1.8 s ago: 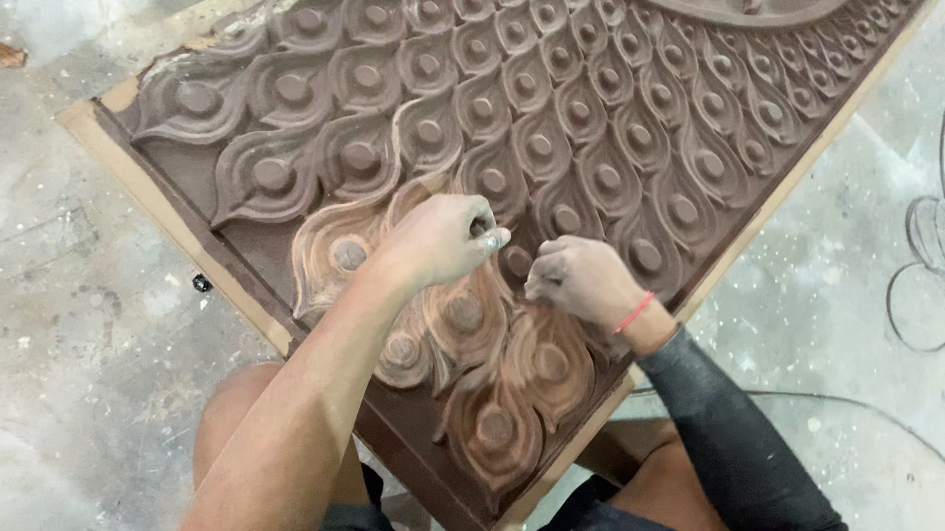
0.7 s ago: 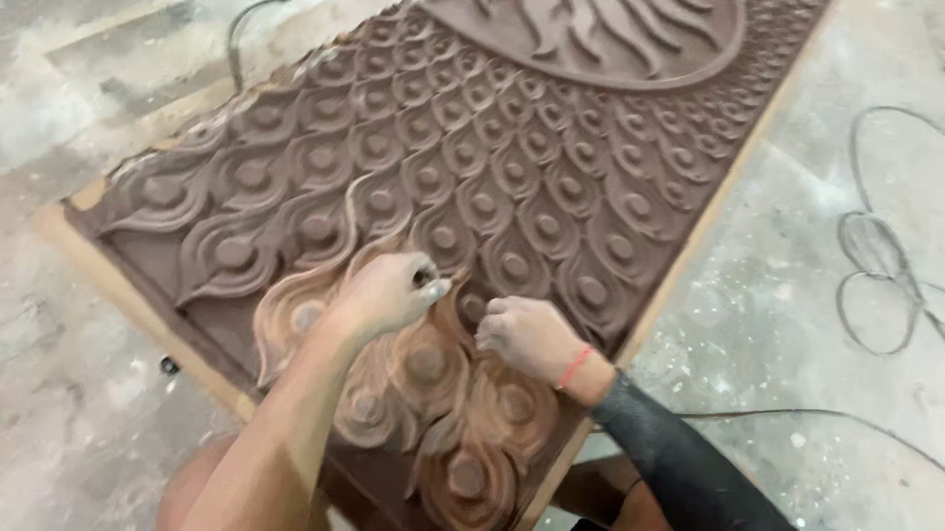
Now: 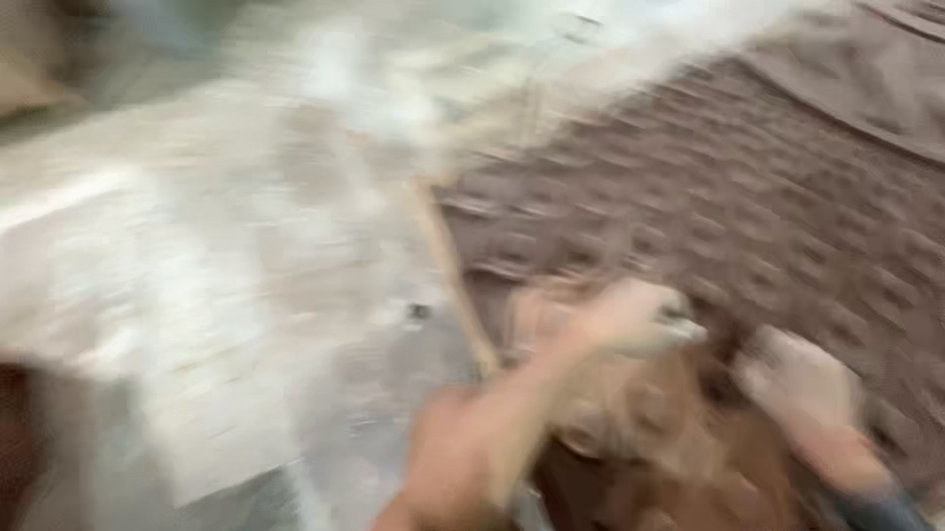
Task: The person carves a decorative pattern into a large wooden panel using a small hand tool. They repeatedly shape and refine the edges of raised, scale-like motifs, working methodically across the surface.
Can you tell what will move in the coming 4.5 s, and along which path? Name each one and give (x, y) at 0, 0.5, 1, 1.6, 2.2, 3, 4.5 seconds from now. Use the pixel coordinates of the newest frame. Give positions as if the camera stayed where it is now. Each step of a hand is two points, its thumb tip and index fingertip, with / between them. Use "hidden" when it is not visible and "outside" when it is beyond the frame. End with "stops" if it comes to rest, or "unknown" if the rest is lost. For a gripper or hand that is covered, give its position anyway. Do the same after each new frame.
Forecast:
small folded piece of sandpaper: hidden hidden hidden (784, 381) (779, 381) (744, 403) (782, 342)

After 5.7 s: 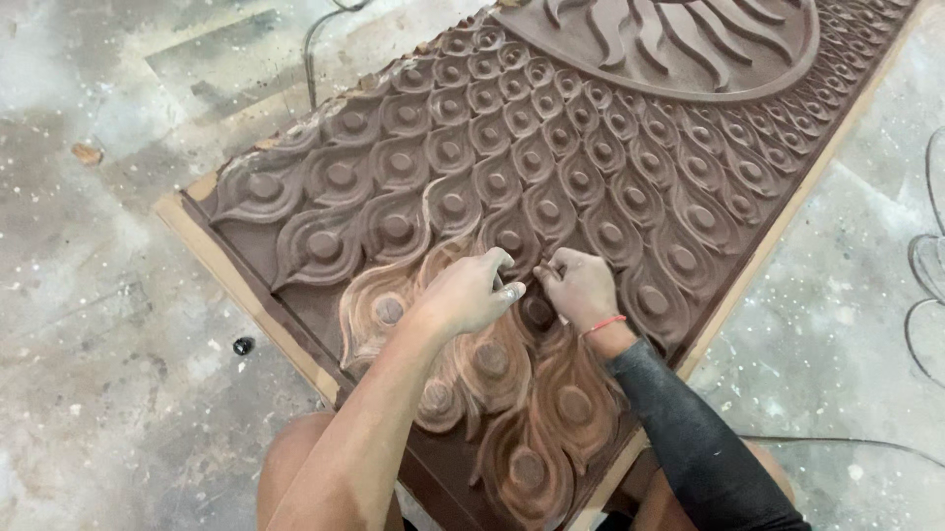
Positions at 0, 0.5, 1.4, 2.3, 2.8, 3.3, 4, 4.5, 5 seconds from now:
small folded piece of sandpaper: (546, 271) (530, 294) (517, 276) (499, 274) (493, 273) (497, 278) (520, 279) (506, 294) (503, 314)
left hand: (520, 288)/(503, 268) (523, 257)/(524, 259) (521, 273)/(512, 268) (511, 272)/(499, 268) (503, 275)/(491, 270) (502, 279)/(490, 275) (520, 281)/(508, 274) (515, 281)/(501, 280) (504, 309)/(493, 311)
right hand: (541, 262)/(557, 266) (545, 267)/(537, 254) (684, 347)/(679, 331) (524, 530)/(517, 523) outside/(530, 521) outside/(536, 518) outside/(547, 502) (544, 516)/(537, 499) outside/(545, 504)

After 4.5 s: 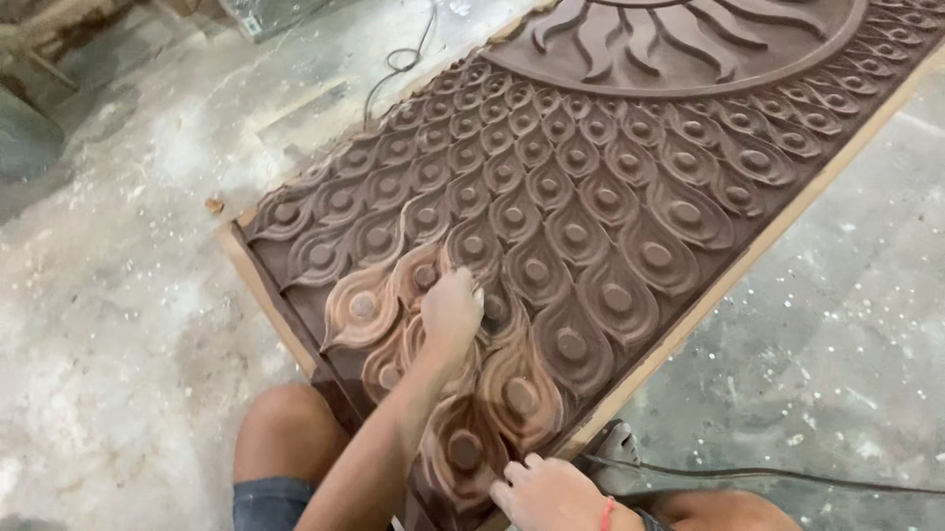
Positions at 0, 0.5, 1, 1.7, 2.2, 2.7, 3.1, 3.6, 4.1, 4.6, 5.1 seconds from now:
small folded piece of sandpaper: (478, 296) (475, 314) (480, 330) (473, 297) (476, 342) (492, 327) (532, 303) (558, 321) (538, 284) (548, 299) (550, 294)
left hand: (486, 284)/(473, 284) (475, 310)/(466, 312) (480, 317)/(470, 323) (479, 294)/(465, 294) (484, 322)/(470, 323) (479, 300)/(479, 305) (497, 288)/(504, 288) (438, 246)/(439, 254) (427, 240)/(433, 248) (424, 234)/(430, 245) (432, 241)/(437, 251)
right hand: (515, 511)/(511, 494) (527, 528)/(515, 498) outside/(522, 500) outside/(518, 506) outside/(524, 507) (525, 356)/(535, 329) (535, 308)/(542, 306) (543, 320)/(569, 323) (529, 287)/(543, 281) (534, 297)/(544, 293) (538, 297)/(548, 291)

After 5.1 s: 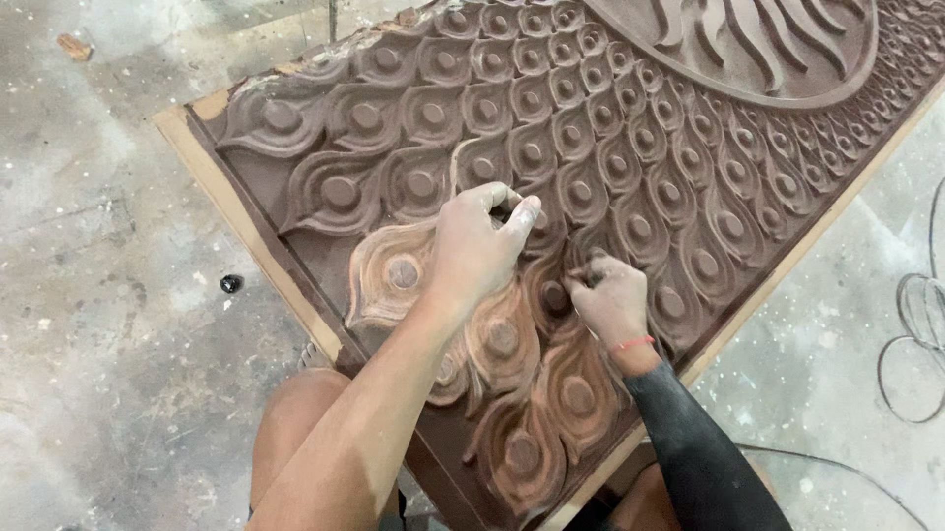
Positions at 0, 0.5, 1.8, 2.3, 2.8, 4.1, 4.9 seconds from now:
small folded piece of sandpaper: (580, 276) (575, 284) (594, 327) (598, 333) (596, 339) (581, 297) (570, 297)
left hand: (533, 202)/(522, 212) (538, 205)/(526, 213) (558, 234)/(542, 232) (562, 242)/(542, 242) (564, 247)/(544, 248) (560, 261)/(536, 259) (560, 264)/(535, 263)
right hand: (567, 276)/(577, 271) (563, 262)/(577, 259) (570, 309)/(581, 307) (570, 312)/(578, 307) (570, 311)/(582, 303) (565, 275)/(576, 271) (557, 311)/(567, 305)

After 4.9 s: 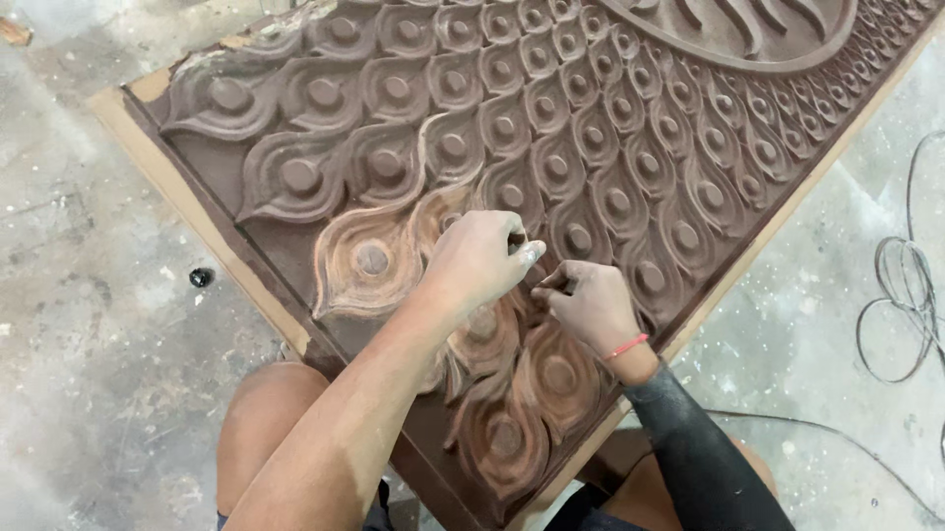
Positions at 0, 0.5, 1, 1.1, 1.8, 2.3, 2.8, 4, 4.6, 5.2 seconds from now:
small folded piece of sandpaper: (552, 282) (555, 297) (555, 326) (556, 328) (535, 296) (536, 293) (529, 272) (520, 271) (541, 271) (564, 280)
left hand: (540, 249)/(515, 247) (540, 246)/(514, 243) (494, 169)/(477, 177) (448, 126)/(441, 143) (307, 82)/(339, 108) (318, 90)/(354, 117) (400, 112)/(427, 143) (470, 130)/(472, 171) (486, 146)/(481, 184) (505, 174)/(475, 201)
right hand: (539, 295)/(549, 290) (533, 301)/(546, 292) (532, 304)/(546, 302) (531, 307)/(543, 306) (534, 301)/(538, 288) (526, 283)/(529, 281) (523, 271)/(532, 276) (534, 280)/(518, 268) (544, 279)/(542, 275) (563, 285)/(560, 277)

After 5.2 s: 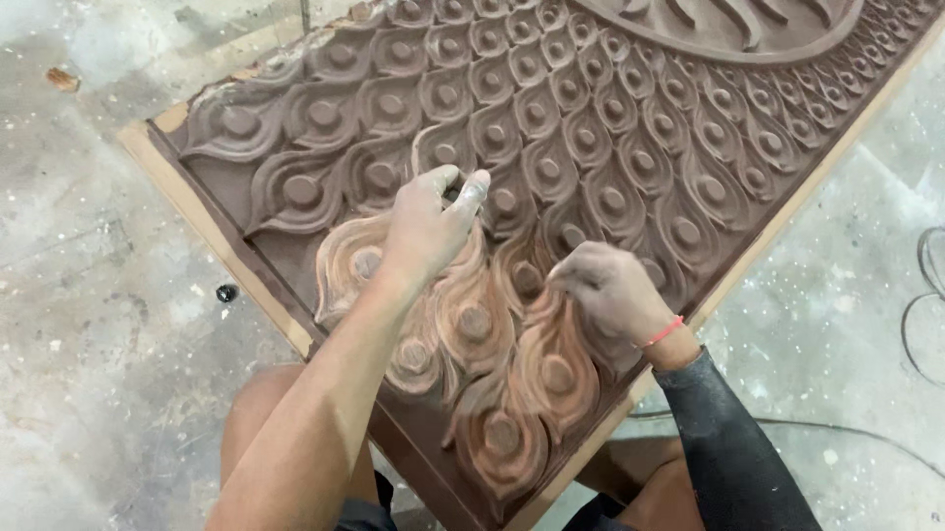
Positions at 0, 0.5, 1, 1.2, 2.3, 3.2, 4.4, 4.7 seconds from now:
small folded piece of sandpaper: (560, 276) (533, 284) (523, 272) (531, 278) (524, 258) (527, 262) (534, 283) (538, 280)
left hand: (485, 177)/(462, 206) (490, 181)/(468, 204) (479, 180)/(459, 202) (480, 181)/(460, 202) (493, 192)/(474, 204) (505, 201)/(484, 215) (513, 226)/(493, 229) (514, 228)/(492, 232)
right hand: (559, 281)/(556, 273) (534, 287)/(532, 284) (514, 276)/(519, 271) (513, 277)/(526, 274) (545, 276)/(525, 262) (547, 277)/(526, 263) (546, 289)/(537, 282) (555, 277)/(544, 271)

